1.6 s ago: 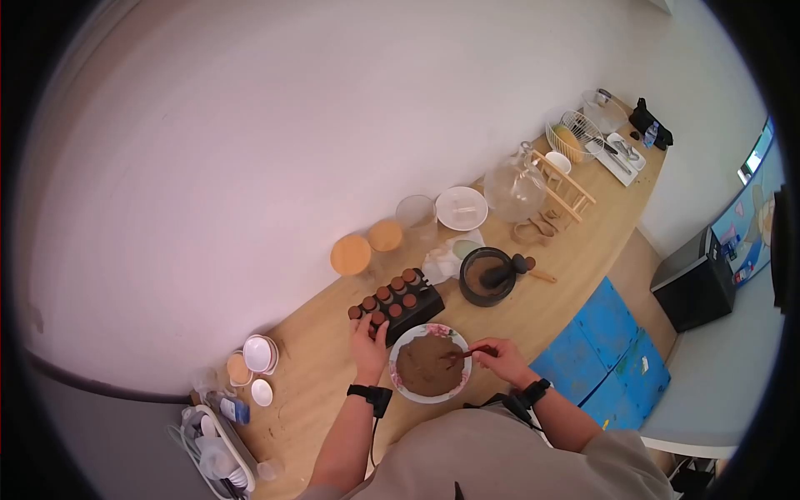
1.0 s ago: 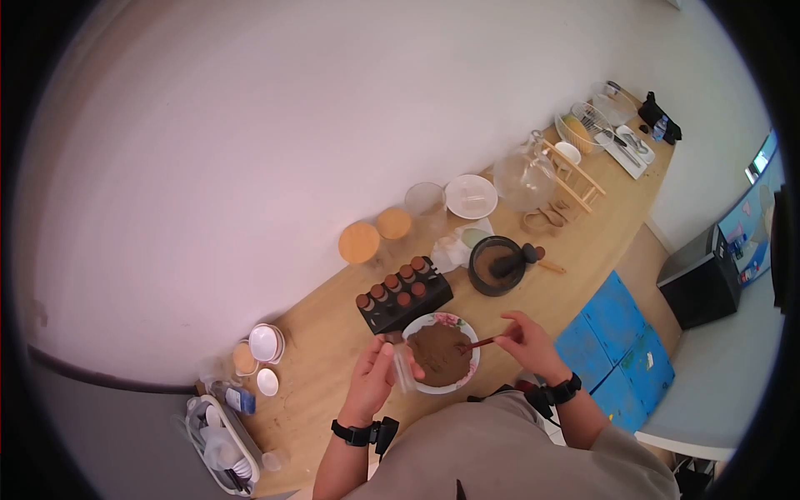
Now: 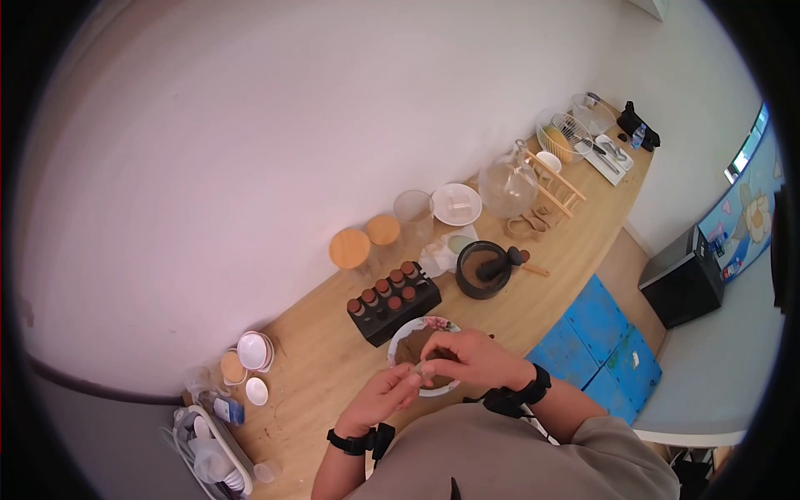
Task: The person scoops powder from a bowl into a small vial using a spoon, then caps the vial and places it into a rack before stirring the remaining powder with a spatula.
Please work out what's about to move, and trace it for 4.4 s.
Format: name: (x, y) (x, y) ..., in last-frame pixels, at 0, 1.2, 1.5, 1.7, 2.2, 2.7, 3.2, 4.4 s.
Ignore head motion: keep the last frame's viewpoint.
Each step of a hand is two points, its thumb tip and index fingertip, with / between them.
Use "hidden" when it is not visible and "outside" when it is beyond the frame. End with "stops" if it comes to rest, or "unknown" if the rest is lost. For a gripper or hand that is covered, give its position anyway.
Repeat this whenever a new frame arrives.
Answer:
small clear glass vial: (419, 374) (409, 388) (404, 384) (408, 384) (395, 368) (409, 356) (407, 363) (385, 393)
brown vial cap: hidden (501, 315) (527, 322) (504, 325) (486, 316) (507, 299) (484, 319) (477, 318)
left hand: (416, 376)/(431, 385) (401, 391)/(422, 393) (403, 386)/(417, 379) (407, 385)/(413, 374) (391, 370)/(397, 357) (408, 358)/(409, 346) (410, 367)/(407, 353) (395, 399)/(386, 377)
right hand: (433, 373)/(423, 350) (497, 327)/(495, 306) (517, 331)/(520, 317) (496, 335)/(499, 322) (483, 329)/(482, 313) (518, 294)/(499, 291) (487, 329)/(481, 311) (472, 334)/(466, 338)

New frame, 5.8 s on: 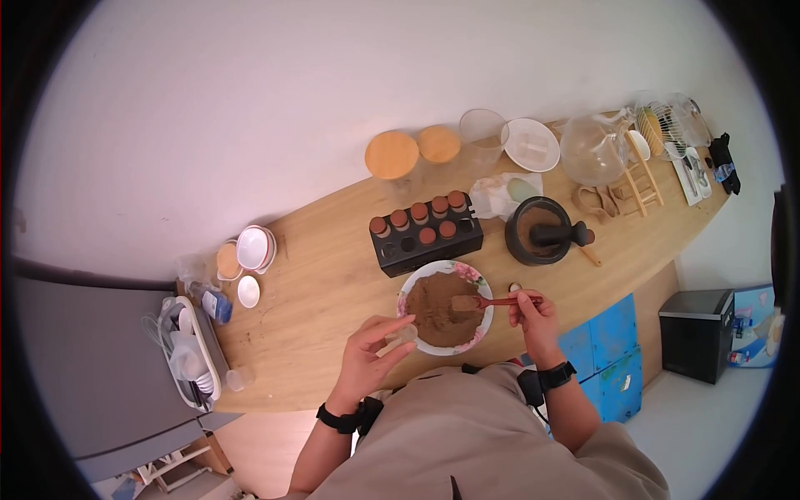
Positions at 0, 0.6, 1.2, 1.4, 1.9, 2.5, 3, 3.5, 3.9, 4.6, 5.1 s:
small clear glass vial: (400, 336) (412, 330) (421, 324) (421, 324) (422, 323) (420, 323) (422, 325) (423, 325) (422, 328) (431, 330) (435, 330)
dark red spoon: (492, 302) (488, 306) (488, 308) (489, 308) (488, 309) (484, 311) (484, 313) (488, 317) (485, 319) (487, 325) (488, 326)
left hand: (414, 348)/(415, 317) (425, 338)/(426, 311) (436, 330)/(434, 304) (436, 329)/(433, 304) (436, 330)/(432, 305) (432, 328)/(428, 304) (432, 330)/(431, 306) (434, 332)/(432, 308) (433, 335)/(432, 312) (439, 339)/(438, 316) (440, 340)/(440, 317)
right hand: (521, 294)/(511, 295) (518, 295)/(508, 297) (517, 303)/(507, 302) (515, 304)/(507, 302) (511, 307)/(504, 303) (508, 308)/(500, 304) (507, 311)/(500, 305) (510, 314)/(503, 308) (503, 320)/(498, 315) (499, 332)/(498, 325) (497, 332)/(496, 324)

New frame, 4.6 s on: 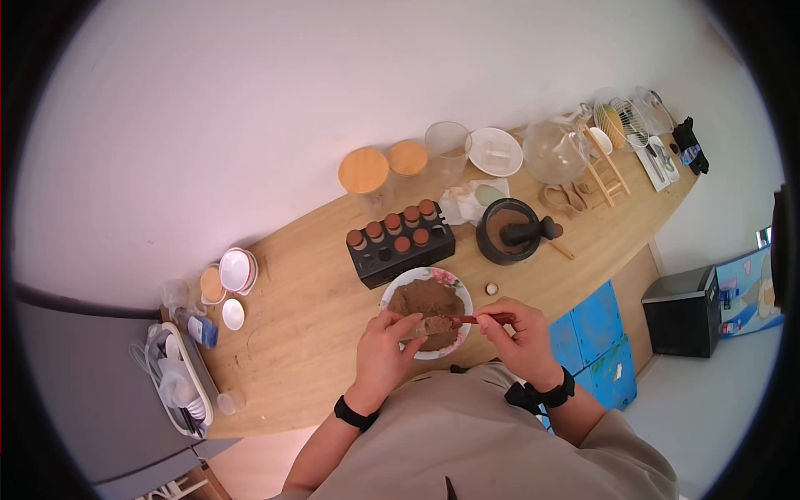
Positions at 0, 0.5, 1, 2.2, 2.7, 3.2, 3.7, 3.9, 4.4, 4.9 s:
dark red spoon: (468, 320) (469, 320) (465, 320) (454, 323) (454, 323) (445, 325) (442, 327) (441, 325) (448, 325) (470, 308)
right hand: (479, 323)/(477, 316) (477, 322)/(474, 315) (473, 322)/(471, 317) (463, 332)/(465, 325) (461, 330)/(462, 324) (450, 336)/(450, 329) (445, 342)/(446, 334) (444, 346)/(444, 336) (449, 340)/(450, 329) (476, 316)/(476, 308)

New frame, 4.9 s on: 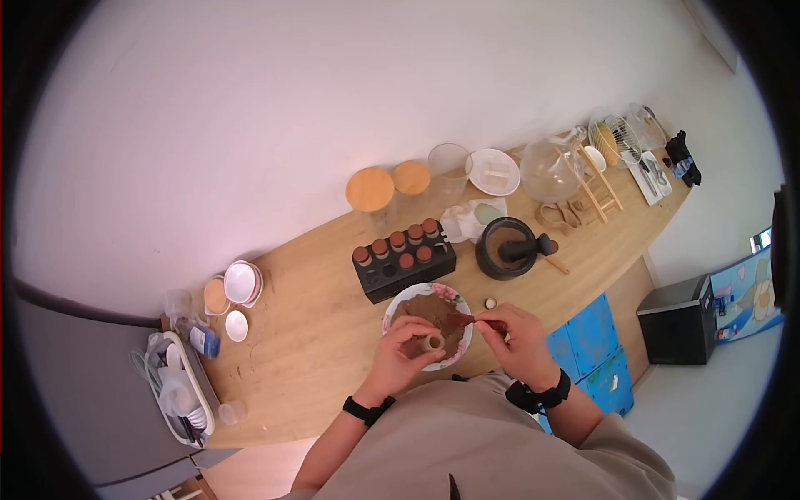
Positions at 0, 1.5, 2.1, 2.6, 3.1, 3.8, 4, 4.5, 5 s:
small clear glass vial: (428, 344) (347, 349) (351, 334) (346, 332) (348, 329) (344, 330) (341, 329) (336, 332) (344, 336)
dark red spoon: (472, 320) (469, 323) (466, 325) (450, 333) (449, 329) (449, 332) (448, 330) (463, 322) (470, 314)
left hand: (440, 351)/(439, 331) (360, 350)/(351, 336) (364, 334)/(355, 321) (358, 332)/(348, 320) (357, 330)/(349, 318) (354, 333)/(345, 325) (355, 335)/(342, 321) (354, 339)/(331, 319) (357, 335)/(348, 326)
right hand: (478, 327)/(478, 319) (473, 325)/(475, 321) (469, 328)/(471, 323) (454, 341)/(454, 336) (455, 333)/(454, 329) (453, 338)/(453, 333) (452, 335)/(452, 329) (467, 325)/(466, 319) (480, 315)/(477, 311)

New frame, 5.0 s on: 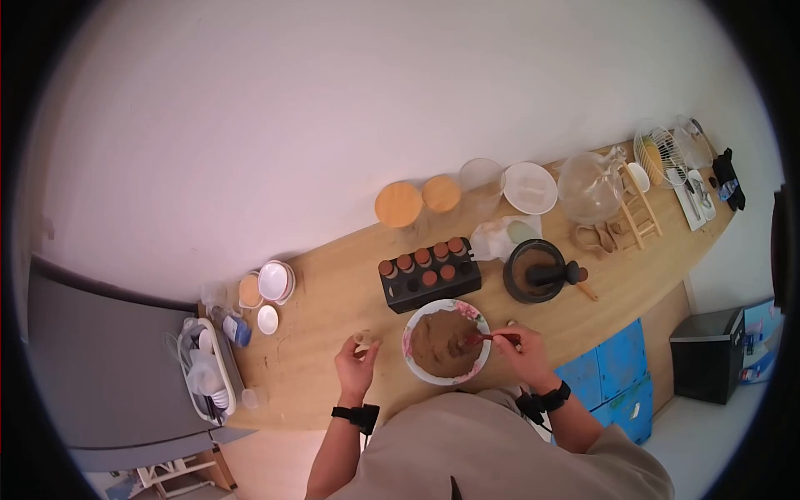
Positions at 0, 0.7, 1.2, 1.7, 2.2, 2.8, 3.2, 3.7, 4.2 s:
small clear glass vial: (364, 343) (404, 368) (410, 360) (409, 371) (408, 370) (420, 357) stops
left hand: (376, 343)/(369, 334) (418, 373)/(411, 360) (416, 370)/(412, 356) (415, 379)/(411, 361) (413, 379)/(408, 361) (423, 367)/(419, 347) (421, 365)/(418, 345) stops
right hand: (495, 340)/(493, 335) (487, 328)/(482, 326) (496, 337)/(492, 333) (506, 339)/(501, 340) (506, 331)/(496, 335) (511, 323)/(500, 329) (499, 328)/(493, 330) (495, 331)/(489, 332) (482, 340)/(478, 339)

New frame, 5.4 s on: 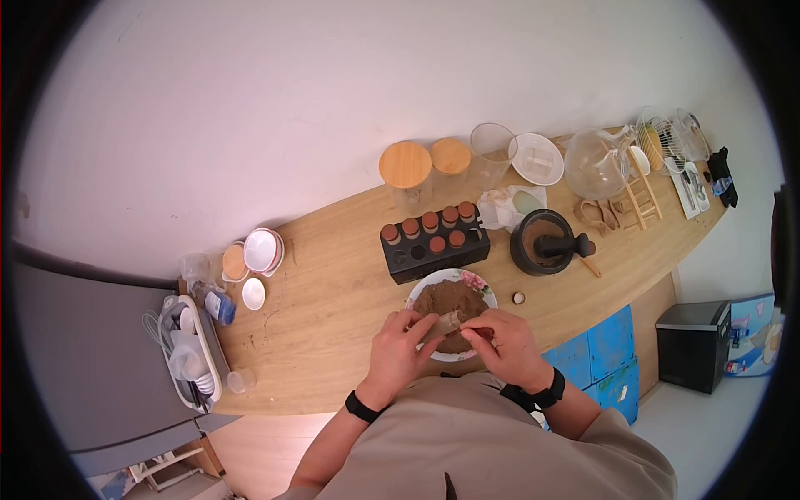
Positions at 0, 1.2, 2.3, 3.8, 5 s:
small clear glass vial: (441, 326) (421, 328) (383, 344) (428, 335) (440, 329)
dark red spoon: (468, 327) (495, 314) (491, 341) (505, 326) (498, 324)
left hand: (439, 339)/(436, 318) (428, 333)/(420, 320) (396, 350)/(387, 337) (429, 344)/(431, 325) (434, 339)/(437, 320)
right hand: (467, 333)/(466, 328) (503, 313)/(502, 310) (505, 332)/(500, 336) (528, 321)/(518, 322) (510, 325)/(506, 321)

